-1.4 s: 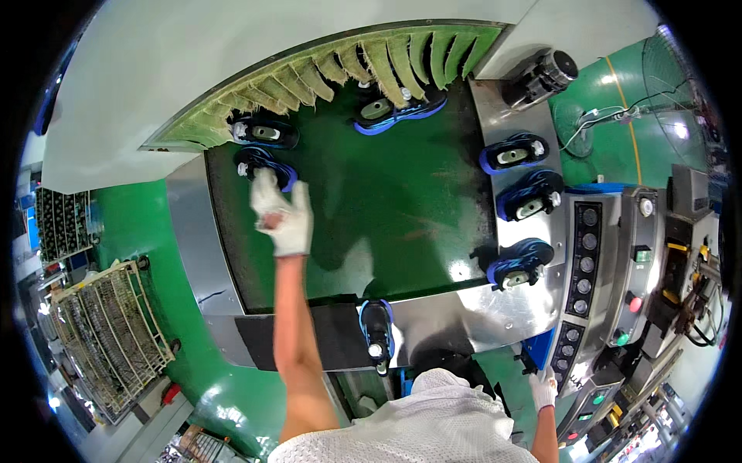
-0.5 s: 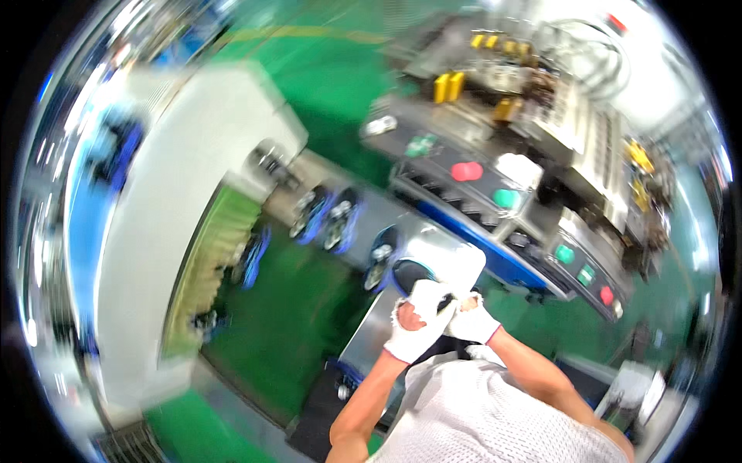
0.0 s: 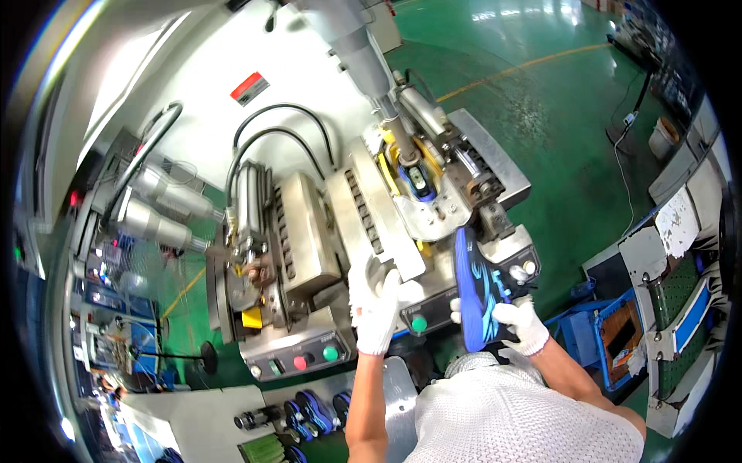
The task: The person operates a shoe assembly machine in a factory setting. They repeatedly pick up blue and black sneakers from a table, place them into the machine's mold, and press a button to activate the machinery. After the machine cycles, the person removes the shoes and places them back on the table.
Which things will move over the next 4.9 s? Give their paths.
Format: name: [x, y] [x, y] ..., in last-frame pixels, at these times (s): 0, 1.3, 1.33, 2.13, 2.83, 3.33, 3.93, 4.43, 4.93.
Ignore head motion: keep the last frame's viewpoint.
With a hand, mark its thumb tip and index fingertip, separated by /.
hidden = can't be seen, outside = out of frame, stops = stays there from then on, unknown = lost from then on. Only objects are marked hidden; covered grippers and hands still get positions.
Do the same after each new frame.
black sneaker with purple-blue sole: [481, 289] [412, 169] [415, 166] hidden hidden hidden hidden hidden hidden
black sneaker with purple-blue sole: [417, 179] [387, 386] [387, 390] [377, 393] [412, 382] [633, 360] [709, 319] hidden hidden
black sneaker with purple-blue sole: [343, 407] [343, 407] [343, 407] [343, 407] [404, 375] [584, 327] [685, 273] hidden hidden
left hand: [394, 273]/[368, 253] [392, 397]/[373, 389] [393, 397]/[373, 391] [359, 418]/[338, 418] [416, 393]/[402, 389] [575, 357]/[566, 329] [674, 298]/[672, 276] [370, 413]/[368, 414] [302, 460]/[291, 462]
right hand: [494, 313]/[473, 289] [409, 173]/[421, 165] [411, 170]/[423, 163] [417, 351]/[406, 317] [420, 387]/[440, 376] [610, 372]/[610, 367] [705, 316]/[714, 322] [541, 329]/[541, 314] [486, 348]/[488, 330]

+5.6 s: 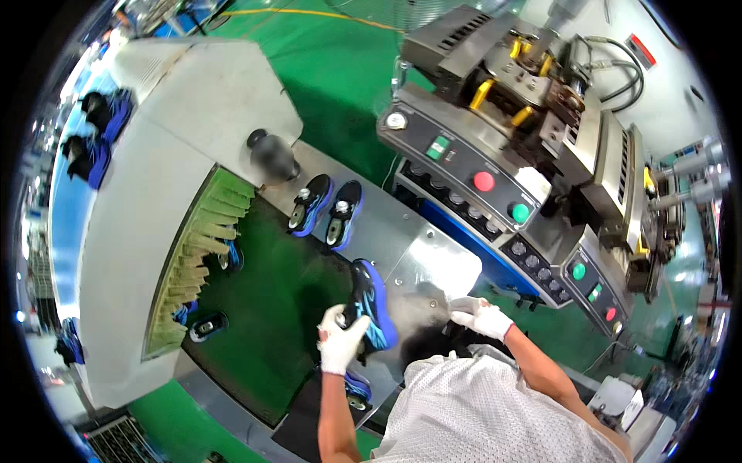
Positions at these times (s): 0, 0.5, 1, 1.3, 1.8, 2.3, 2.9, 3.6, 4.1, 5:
black sneaker with purple-blue sole: [371, 306] [506, 267] [603, 219] [597, 235] [582, 223] [514, 100] [507, 87] [503, 85] hidden hidden
white and black sneaker with turquoise sole: hidden [521, 80] [521, 80] [521, 80] [531, 77] [407, 263] [387, 312] [393, 298] stops
white and black sneaker with turquoise sole: [208, 328] [208, 328] [208, 328] [208, 328] [208, 328] [208, 328] [208, 328] [208, 328] [225, 334] [582, 320]
left hand: [364, 323]/[344, 308] [469, 256]/[465, 215] [519, 112]/[522, 94] [509, 99]/[502, 71] [516, 82]/[500, 52] [401, 286]/[376, 276] [401, 316]/[379, 316] [276, 332]/[256, 340] [218, 336]/[212, 335] [596, 285]/[623, 258]
right hand: [454, 318]/[456, 306] [557, 280]/[532, 249] [638, 248]/[611, 204] [628, 256]/[601, 225] [597, 245]/[590, 229] [497, 85]/[503, 81] [498, 76]/[498, 73] [506, 242]/[517, 200] [506, 309]/[518, 280] [578, 346]/[568, 320]

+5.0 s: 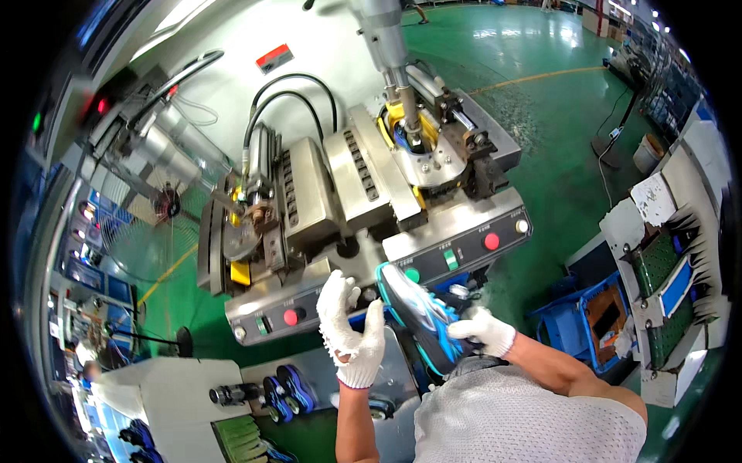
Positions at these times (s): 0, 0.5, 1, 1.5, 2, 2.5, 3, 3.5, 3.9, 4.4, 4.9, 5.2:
black sneaker with purple-blue sole: [408, 137] [408, 137] [404, 154] [396, 311] [368, 363] [376, 364] [377, 359] [390, 370] [424, 367] [425, 368] [487, 354] [492, 343]
black sneaker with purple-blue sole: [276, 399] [276, 399] [276, 399] [276, 399] [276, 399] [276, 399] [276, 399] [276, 399] [276, 399] [275, 397] [268, 419] [361, 398]
white and black sneaker with turquoise sole: [420, 317] [524, 225] [525, 230] [422, 145] [423, 123] stops
left hand: [374, 304]/[345, 276] [423, 162]/[399, 158] [407, 148]/[395, 150] [394, 339]/[375, 324] [393, 361]/[376, 376] [423, 435]/[411, 440] [346, 431]/[333, 431] [311, 385]/[290, 389] [320, 401]/[301, 403] [278, 401]/[263, 400] [268, 419]/[257, 421] [359, 403]/[344, 396]
right hand: [447, 331]/[433, 314] [539, 240]/[524, 236] [540, 248]/[538, 248] [411, 149]/[422, 143] [416, 135]/[421, 124] [424, 280]/[398, 259] [393, 371]/[396, 343] [400, 370]/[404, 362] [437, 363]/[442, 358] [435, 373]/[441, 360] [490, 357]/[492, 354] [494, 349]/[493, 347]

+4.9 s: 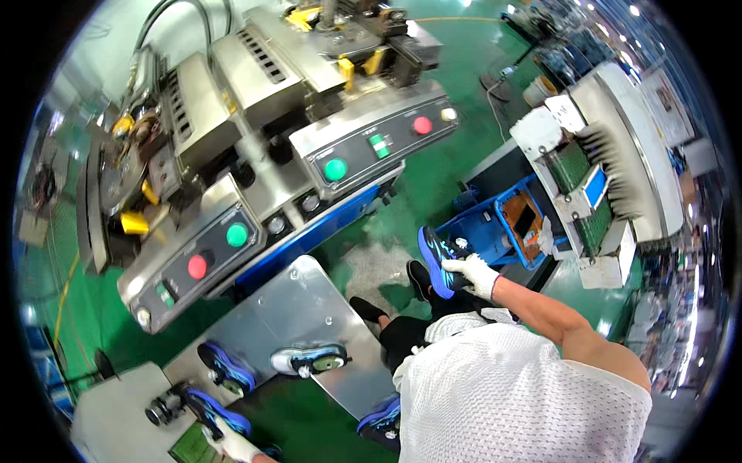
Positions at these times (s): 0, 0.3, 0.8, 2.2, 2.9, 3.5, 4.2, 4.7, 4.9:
black sneaker with purple-blue sole: [443, 262] [445, 248] [606, 214] hidden hidden hidden hidden hidden hidden
black sneaker with purple-blue sole: [216, 414] [317, 346] [570, 173] hidden hidden hidden hidden hidden hidden
black sneaker with purple-blue sole: hidden hidden hidden hidden hidden [150, 130] [146, 130] [200, 362] [312, 408]
white and black sneaker with turquoise sole: [244, 452] [244, 452] [244, 452] [244, 452] [302, 421] [245, 207] [308, 125] [169, 167] [197, 140]
left hand: [216, 413]/[205, 422] [318, 353]/[295, 351] [570, 182]/[561, 164] [282, 444]/[279, 449] [300, 427]/[294, 436] [181, 228]/[157, 213] [151, 150]/[130, 157] [240, 372]/[220, 390] [331, 408]/[327, 430]
right hand: [445, 266]/[445, 264] [450, 254]/[445, 255] [600, 225]/[597, 235] [431, 240]/[428, 228] [368, 293]/[361, 274] [283, 184]/[257, 205] [344, 138]/[334, 135] [165, 151]/[168, 144] [190, 154]/[191, 151]

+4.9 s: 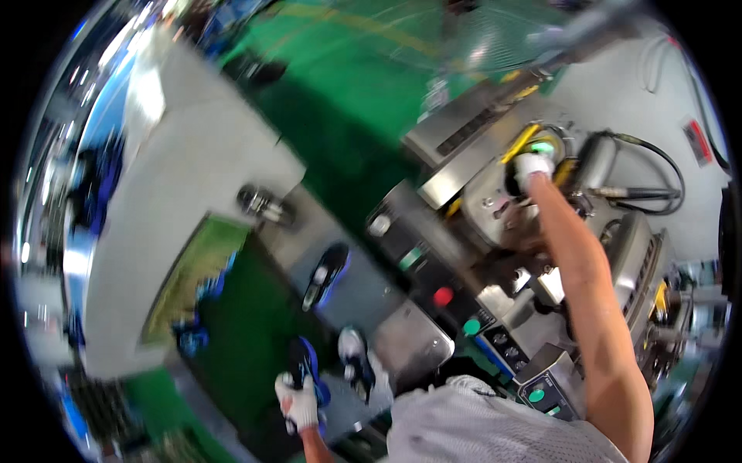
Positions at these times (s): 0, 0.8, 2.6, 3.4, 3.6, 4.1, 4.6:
black sneaker with purple-blue sole: [306, 373] [306, 402] [315, 407] stops
white and black sneaker with turquoise sole: hidden hidden hidden [617, 310] [626, 322] [514, 396] [391, 357]
white and black sneaker with turquoise sole: [529, 168] [525, 189] hidden hidden hidden hidden hidden
black sneaker with cyan-to-blue sole: [191, 338] [191, 338] [407, 388] [567, 446] [586, 439] [629, 306] [629, 308]
left hand: [308, 385]/[284, 381] [322, 403]/[301, 404] [417, 406]/[430, 392] [611, 316]/[606, 290] [623, 318]/[614, 303] [465, 408]/[446, 366] [408, 358]/[375, 352]
right hand: [514, 163]/[517, 162] [461, 316]/[477, 282] [404, 405]/[425, 379] [535, 460]/outside [554, 453]/[547, 460] [613, 297]/[613, 300] [622, 301]/[637, 296]

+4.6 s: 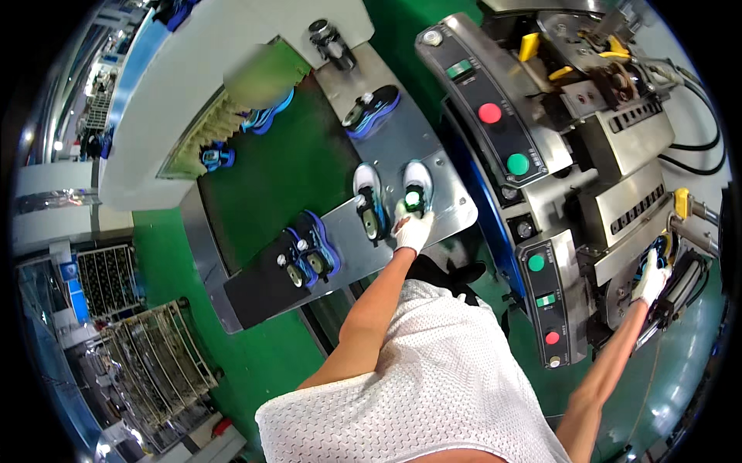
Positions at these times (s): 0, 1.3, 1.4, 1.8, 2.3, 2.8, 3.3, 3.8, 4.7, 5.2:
white and black sneaker with turquoise sole: [370, 203] [464, 263] [485, 302] outside outside hidden hidden hidden hidden hidden
white and black sneaker with turquoise sole: [415, 194] [477, 296] [485, 337] outside outside hidden hidden hidden hidden hidden
black sneaker with cyan-to-blue sole: [655, 257] [672, 277] stops
black sneaker with cyan-to-blue sole: [267, 113] [267, 113] [267, 113] [267, 113] [267, 113] [267, 113] [285, 109] [292, 132] [505, 200] [565, 232]
left hand: [430, 214]/[399, 202] [439, 284]/[431, 260] [452, 313]/[453, 277] [473, 453]/[496, 448] outside [390, 198]/[387, 182] [274, 119]/[263, 111] [286, 131]/[274, 121] [457, 125]/[474, 86] [565, 71]/[573, 55]
right hand: [649, 249]/[663, 258] [468, 311]/[467, 304] [475, 350]/[474, 343] outside outside [429, 423]/[429, 417] [418, 351]/[418, 346] [399, 328]/[400, 325] [534, 243]/[532, 206] [591, 279]/[593, 234]

